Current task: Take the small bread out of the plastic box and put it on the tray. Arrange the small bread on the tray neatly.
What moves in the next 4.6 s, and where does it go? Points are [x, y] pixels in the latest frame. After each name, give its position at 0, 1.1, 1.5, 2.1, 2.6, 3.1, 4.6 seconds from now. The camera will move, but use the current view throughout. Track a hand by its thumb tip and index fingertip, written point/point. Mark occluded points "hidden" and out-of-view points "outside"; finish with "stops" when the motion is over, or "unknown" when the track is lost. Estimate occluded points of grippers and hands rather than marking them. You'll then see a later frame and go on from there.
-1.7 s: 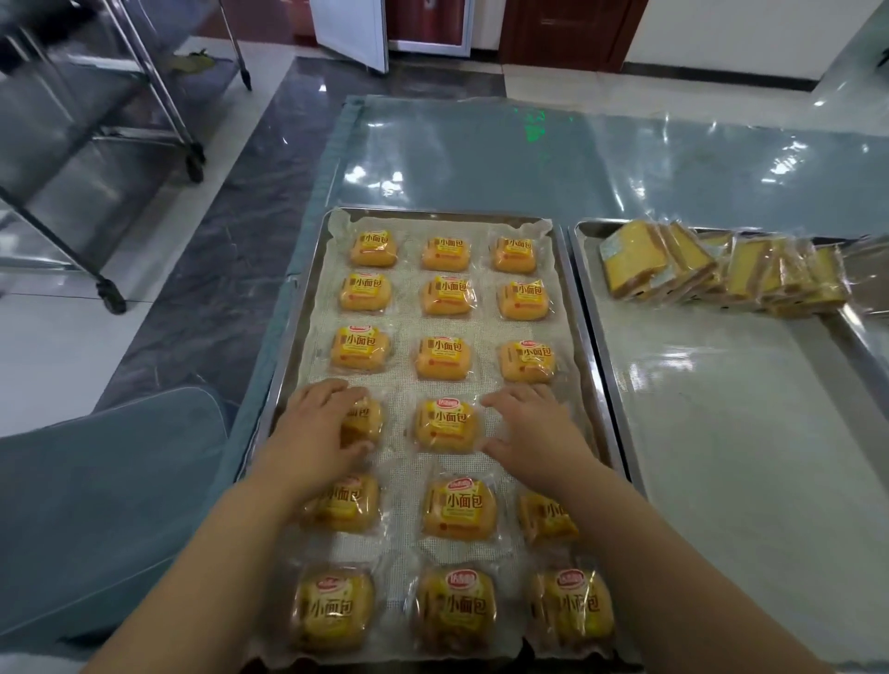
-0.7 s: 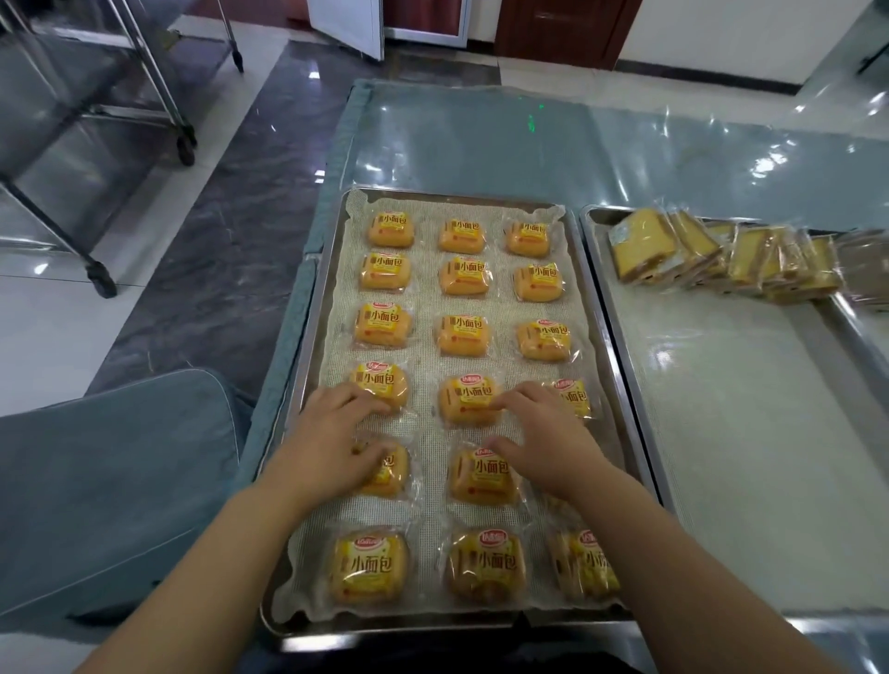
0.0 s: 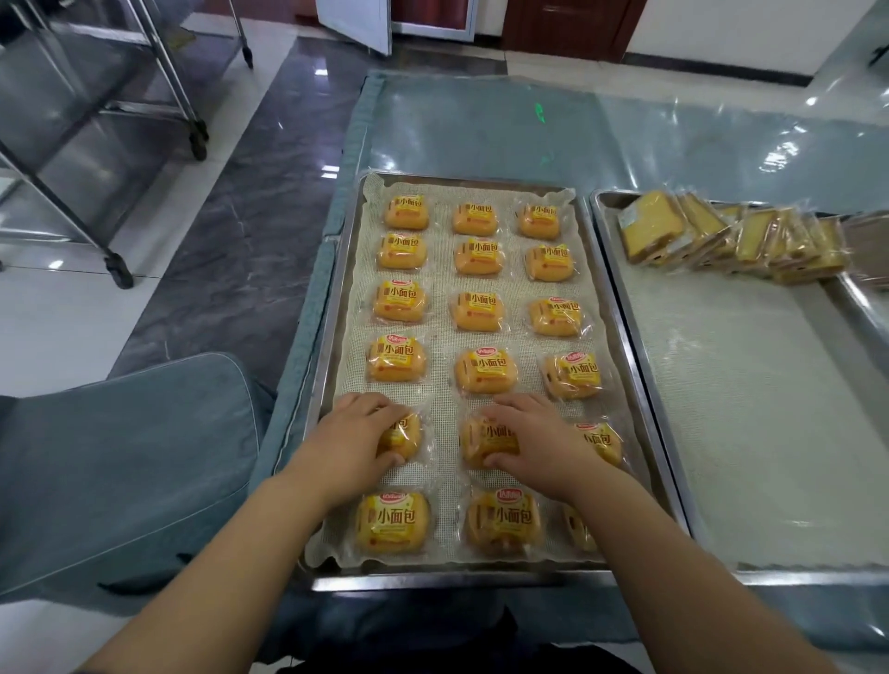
wrapped yellow bread slice: [651, 225] [651, 225] [651, 225] [651, 225] [651, 225] [658, 215] [726, 432]
wrapped yellow bread slice: [699, 225] [699, 225] [699, 225] [699, 225] [699, 225] [700, 217] [840, 436]
left hand: [409, 448]/[416, 393] [423, 525]/[431, 466] [446, 514]/[440, 456] [586, 390]/[573, 364] [677, 300]/[658, 287] [680, 245]/[696, 201] [754, 412]/[717, 364]
right hand: [484, 451]/[475, 396] [575, 451]/[580, 410] [577, 451]/[588, 406] [688, 387]/[687, 362] [737, 265]/[737, 250] [693, 242]/[695, 232] outside/[882, 412]

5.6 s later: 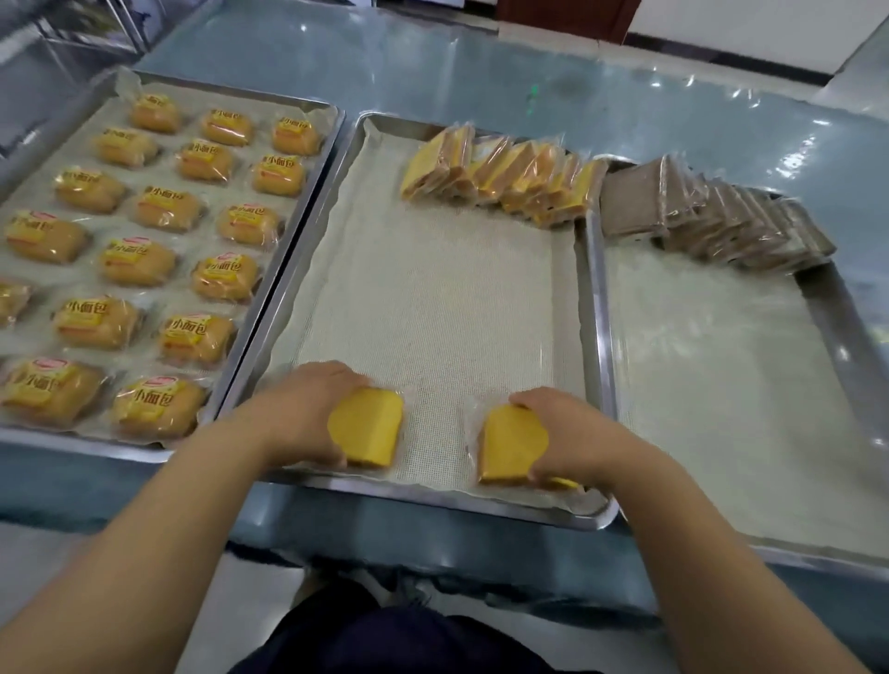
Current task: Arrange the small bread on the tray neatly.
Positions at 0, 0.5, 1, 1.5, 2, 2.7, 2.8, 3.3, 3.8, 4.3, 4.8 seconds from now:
wrapped yellow bread slice: [429, 164] [429, 164] [429, 164] [432, 154] [414, 169] [401, 293] [405, 290] [379, 318] [367, 341] [369, 340] [364, 349]
wrapped yellow bread slice: [456, 158] [456, 158] [456, 158] [460, 148] [451, 162] [509, 311] [507, 311] [514, 328] [513, 361] stops
left hand: [353, 453]/[378, 372] [365, 409]/[368, 341] [396, 220]/[398, 202] [439, 198]/[440, 150] [397, 184]/[406, 161] [376, 298]/[400, 273] [404, 308]/[403, 256] [386, 337]/[403, 274] [359, 366]/[384, 298] [365, 362]/[386, 297] [429, 221]/[431, 209]
right hand: [528, 474]/[507, 387] [498, 414]/[501, 351] [470, 218]/[483, 205] [457, 154]/[470, 162] [474, 150]/[469, 161] [543, 283]/[556, 283] [505, 294]/[535, 274] [481, 349]/[505, 295] [487, 387]/[492, 323] [502, 386]/[497, 323] [502, 194]/[510, 187]

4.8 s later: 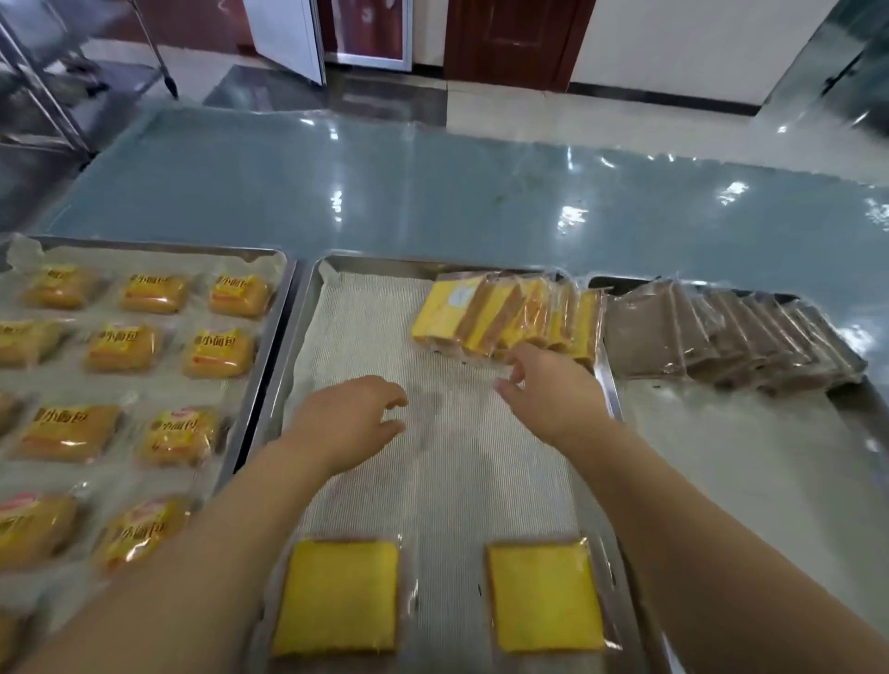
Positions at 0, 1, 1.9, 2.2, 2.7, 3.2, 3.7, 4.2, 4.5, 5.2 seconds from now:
wrapped yellow bread slice: [447, 310] [407, 354] [375, 439] [373, 449] [363, 474] [361, 492] stops
wrapped yellow bread slice: [492, 317] [478, 354] [523, 457] [525, 459] [536, 477] stops
wrapped yellow bread slice: hidden [506, 311] [506, 311] [506, 311] [506, 311] [506, 311] [507, 311] [413, 352] [392, 374] [369, 393]
wrapped yellow bread slice: hidden hidden [536, 320] [536, 320] [536, 320] [536, 320] [537, 320] [499, 335] [483, 344] [481, 350]
left hand: [409, 416]/[409, 390] [372, 371]/[361, 341] [367, 501]/[373, 397] [381, 500]/[382, 418] [366, 529]/[369, 434] [463, 378]/[464, 344] [504, 331]/[513, 313] [368, 378]/[387, 368] [354, 396]/[363, 357] [358, 420]/[370, 355]
right hand: [495, 373]/[502, 356] [504, 339]/[508, 351] [511, 512]/[509, 422] [521, 503]/[508, 424] [537, 519]/[515, 444] [558, 330]/[570, 326] [542, 327]/[541, 339] [534, 321]/[528, 328] [515, 329]/[512, 333] [518, 327]/[512, 331]

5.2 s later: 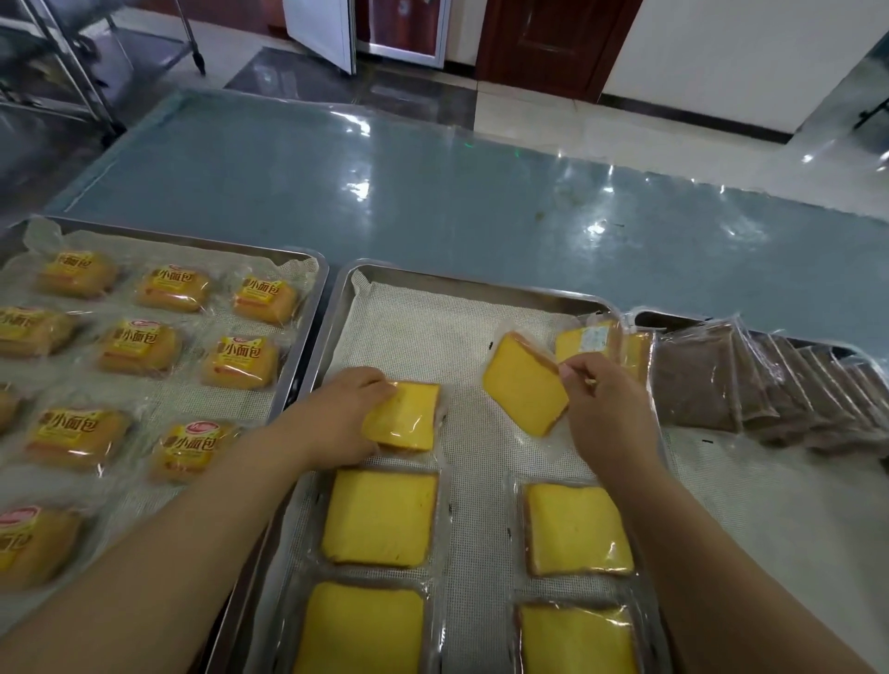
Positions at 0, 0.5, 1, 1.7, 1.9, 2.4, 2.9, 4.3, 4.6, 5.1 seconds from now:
wrapped yellow bread slice: [526, 384] [484, 362] [407, 323] stops
wrapped yellow bread slice: [588, 343] [588, 343] [588, 343] [588, 343] [588, 343] [588, 343] [588, 343] [507, 342] [478, 341] [495, 351]
wrapped yellow bread slice: [635, 359] [635, 359] [635, 359] [635, 359] [635, 359] [635, 359] [635, 359] [593, 340] [576, 319] [559, 345]
left hand: [387, 445]/[403, 375] [457, 363]/[443, 318] [398, 326]/[375, 287] [402, 353]/[403, 322] [416, 417]/[421, 366] [404, 445]/[423, 372] [439, 432]/[444, 368] [501, 345]/[485, 330] [465, 333]/[454, 323] [465, 352]/[480, 328]
right hand: [570, 364]/[561, 366] [532, 330]/[518, 332] [513, 357]/[524, 334] [501, 395]/[506, 375] [507, 419]/[511, 397] [497, 449]/[499, 415] [521, 421]/[521, 398] [639, 341]/[627, 324] [613, 350]/[595, 326] [578, 365]/[575, 334]

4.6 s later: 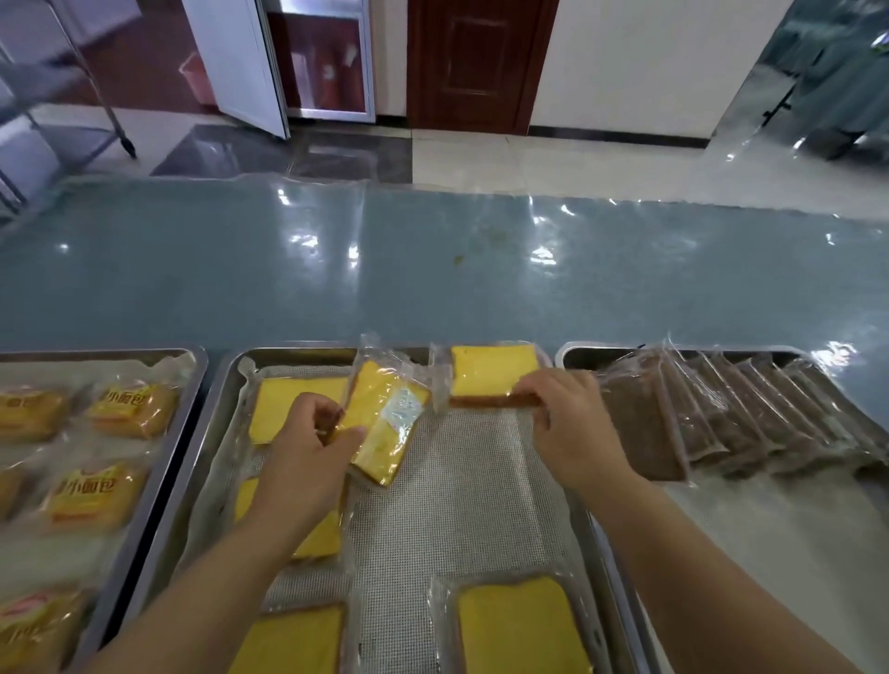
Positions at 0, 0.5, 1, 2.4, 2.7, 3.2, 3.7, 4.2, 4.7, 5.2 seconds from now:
wrapped yellow bread slice: [289, 642] [289, 642] [289, 642] [289, 642] [289, 642] [289, 642] [289, 642] [289, 642] [281, 649] [269, 629]
wrapped yellow bread slice: [382, 421] [401, 432] [484, 493] [488, 511] [486, 515] [484, 506] [488, 495] [492, 504] stops
wrapped yellow bread slice: [493, 374] [484, 404] stops
left hand: [361, 417]/[345, 408] [363, 441]/[373, 411] [446, 470]/[427, 424] [454, 534]/[454, 490] [353, 461]/[353, 437] [362, 525]/[298, 460] [341, 515]/[280, 459] [323, 605]/[279, 541] outside/[252, 597] [319, 668]/[244, 581]
right hand: [536, 406]/[513, 381] [504, 426]/[498, 390] [526, 478]/[538, 449] [500, 518]/[507, 474] [473, 463]/[484, 431] [423, 529]/[469, 461] [436, 505]/[473, 458] [457, 567]/[499, 492] [445, 664]/[509, 571] [445, 660]/[494, 583]

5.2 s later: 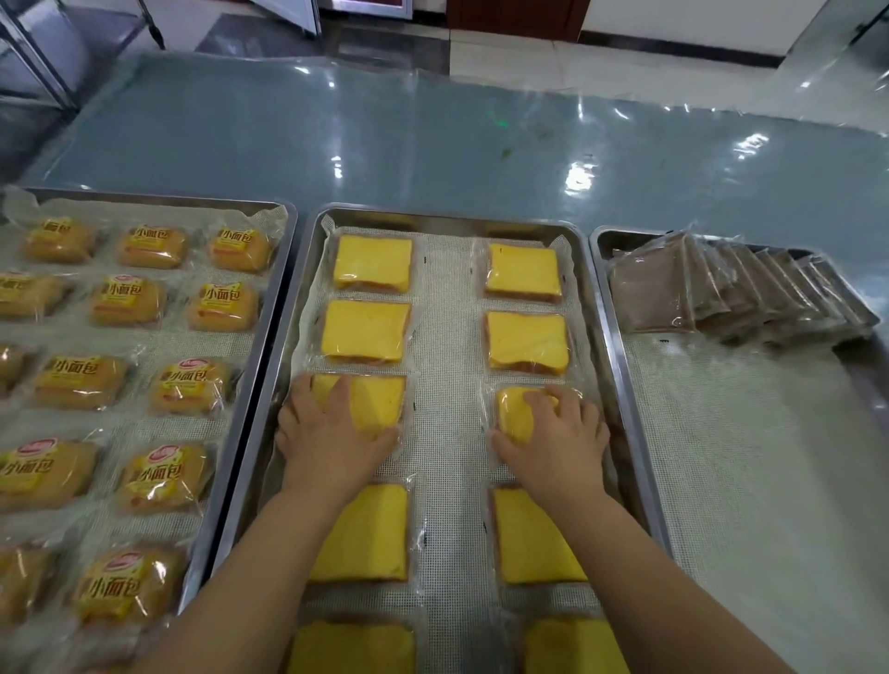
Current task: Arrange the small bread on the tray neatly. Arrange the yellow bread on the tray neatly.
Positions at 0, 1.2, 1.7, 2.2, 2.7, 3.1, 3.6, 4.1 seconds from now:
wrapped yellow bread slice: [353, 650] [353, 650] [353, 650] [348, 618] [328, 618] [314, 638] stops
wrapped yellow bread slice: [572, 648] [572, 648] [572, 648] [565, 643] [574, 658] [578, 673] [578, 673] hidden
wrapped yellow bread slice: [357, 532] [348, 507] [346, 519] stops
left hand: [400, 421]/[342, 368] [410, 526]/[335, 456] [424, 634]/[327, 544] outside/[329, 597] outside/[311, 604] [416, 653]/[370, 586] [594, 542]/[554, 509] [656, 392]/[638, 399]
right hand: [489, 426]/[526, 389] [499, 540]/[551, 474] [520, 610]/[564, 533] [515, 660]/[568, 558] [517, 661]/[567, 563] [546, 663]/[574, 582] [720, 582]/[704, 508] [761, 362]/[758, 351]

